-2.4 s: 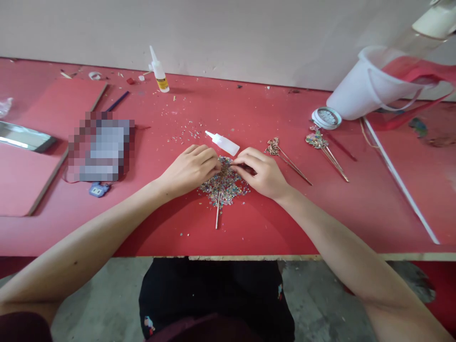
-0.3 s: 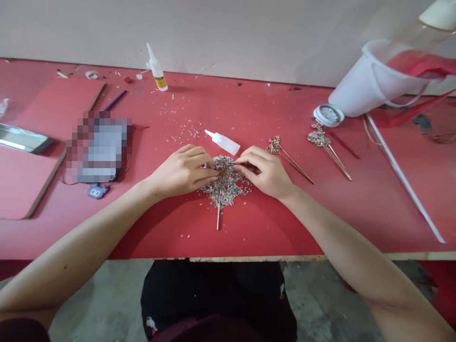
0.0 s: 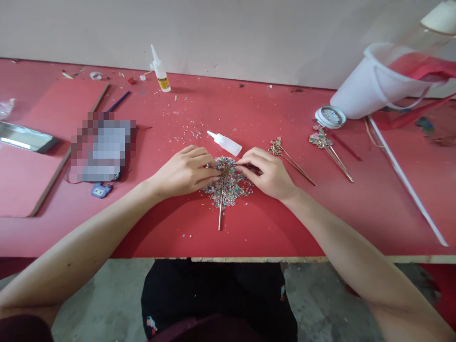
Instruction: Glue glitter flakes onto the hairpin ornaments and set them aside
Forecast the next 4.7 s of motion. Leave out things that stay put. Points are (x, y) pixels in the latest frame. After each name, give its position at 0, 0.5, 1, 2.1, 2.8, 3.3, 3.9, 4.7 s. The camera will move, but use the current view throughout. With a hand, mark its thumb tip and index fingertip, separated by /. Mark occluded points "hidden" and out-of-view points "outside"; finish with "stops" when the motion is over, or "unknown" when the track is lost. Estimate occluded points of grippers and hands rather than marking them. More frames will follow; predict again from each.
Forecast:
small metal tweezers: (247, 166) (246, 166) (244, 171) (256, 161) (270, 173) (270, 175) stops
left hand: (217, 178)/(219, 176) (216, 173)/(218, 172) (214, 166)/(211, 165) (212, 165)/(207, 163) stops
right hand: (238, 168)/(236, 167) (238, 168)/(236, 168) (235, 173)/(233, 173) (248, 163)/(245, 164) (260, 186)/(260, 185) (259, 188)/(258, 187) (256, 191)/(255, 190) (255, 190)/(253, 189)

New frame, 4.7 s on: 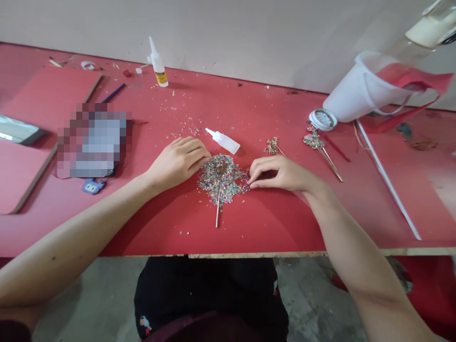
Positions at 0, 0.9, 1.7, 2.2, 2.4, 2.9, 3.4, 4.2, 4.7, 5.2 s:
small metal tweezers: (264, 174) (262, 174) (258, 172) (243, 162) (241, 163) (235, 157) (237, 159) (241, 162) stops
left hand: (208, 159)/(208, 160) (207, 160)/(208, 160) (209, 161)/(210, 161) (218, 170)/(216, 169) (219, 170)/(217, 168) (214, 161)/(210, 162) (212, 161)/(210, 162) (210, 163)/(213, 163) (213, 170)/(216, 168) (214, 172)/(216, 171)
right hand: (252, 188)/(250, 187) (251, 188)/(248, 188) (245, 182)/(245, 183) (230, 165)/(232, 167) (228, 167)/(229, 169) (225, 160)/(222, 160) (228, 163)/(224, 160) (235, 165)/(230, 163) stops

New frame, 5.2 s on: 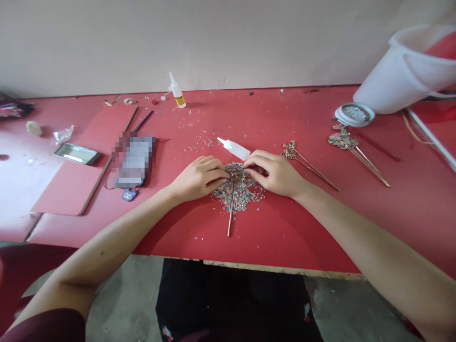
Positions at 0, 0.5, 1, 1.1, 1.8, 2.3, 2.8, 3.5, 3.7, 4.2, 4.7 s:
small metal tweezers: (254, 168) (255, 167) (255, 165) (255, 165) (256, 165) (256, 165) (255, 165) (255, 164) (255, 164) (286, 138) (303, 148)
right hand: (248, 171)/(244, 170) (249, 169)/(245, 169) (250, 168)/(245, 168) (250, 168)/(245, 167) (250, 167)/(246, 168) (249, 168)/(246, 167) (249, 168)/(245, 167) (250, 167)/(246, 166) (250, 167)/(246, 166) (277, 138)/(278, 138) (293, 153)/(310, 157)

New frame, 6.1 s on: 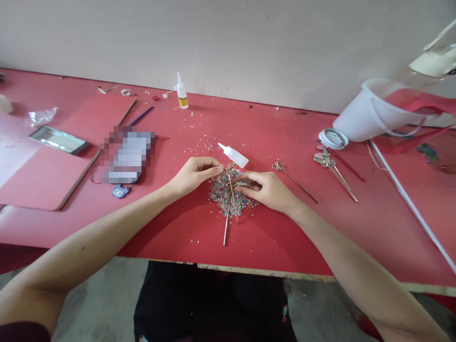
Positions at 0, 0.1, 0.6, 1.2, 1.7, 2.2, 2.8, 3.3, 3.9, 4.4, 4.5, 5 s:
gold hairpin with ornate head: (229, 212) (229, 212) (228, 212) (225, 212) (218, 206) (211, 200) (237, 194) (254, 188) (285, 185) (278, 176) stops
gold hairpin with ornate head: (232, 191) (232, 191) (231, 192) (230, 189) (230, 188) (230, 188) (229, 188) (227, 191) (228, 195) (228, 195) (228, 195) (231, 202)
small metal tweezers: (247, 184) (245, 191) (244, 192) (245, 189) (242, 184) (244, 180) (276, 166) (283, 153) (288, 157) (297, 151) (280, 160) (250, 185)
left hand: (225, 168)/(220, 177) (224, 168)/(221, 177) (224, 169)/(221, 177) (223, 167)/(219, 176) (222, 166)/(221, 173) (222, 165)/(219, 174) (219, 162)/(217, 171) (221, 165)/(218, 174) (223, 168)/(218, 177) (224, 170)/(221, 176) (224, 170)/(221, 178) (227, 178)/(223, 184)
right hand: (235, 190)/(235, 184) (235, 196)/(231, 185) (243, 191)/(230, 184) (242, 191)/(234, 183) (240, 186)/(232, 182) (235, 181)/(236, 184) (261, 163)/(258, 169) (268, 155)/(263, 154) (279, 157)/(272, 157) (288, 146)/(280, 144) (269, 157)/(266, 154) (240, 184)/(232, 173)

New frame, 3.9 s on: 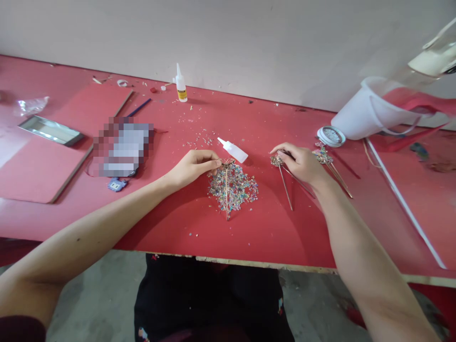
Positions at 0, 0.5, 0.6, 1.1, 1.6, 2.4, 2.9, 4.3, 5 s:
gold hairpin with ornate head: (284, 181) (277, 171) stops
gold hairpin with ornate head: (227, 189) (227, 189) (228, 190) (230, 196) (232, 198) stops
small metal tweezers: (287, 153) (297, 146) (280, 155) (250, 180) (251, 182) (253, 178) (254, 164) (248, 179) (247, 185)
left hand: (223, 162)/(218, 171) (223, 164)/(220, 170) (223, 165)/(220, 172) (227, 173)/(222, 179) (223, 167)/(224, 170) (219, 159)/(212, 168) (224, 175)/(227, 175) (213, 165)/(222, 171) (215, 171)/(223, 180)
right hand: (278, 153)/(271, 153) (288, 141)/(280, 139) (269, 153)/(266, 149) (239, 179)/(232, 168) (248, 178)/(239, 175) (248, 177)/(240, 170) (250, 168)/(247, 165) (242, 180)/(236, 180) (240, 186)/(236, 184)

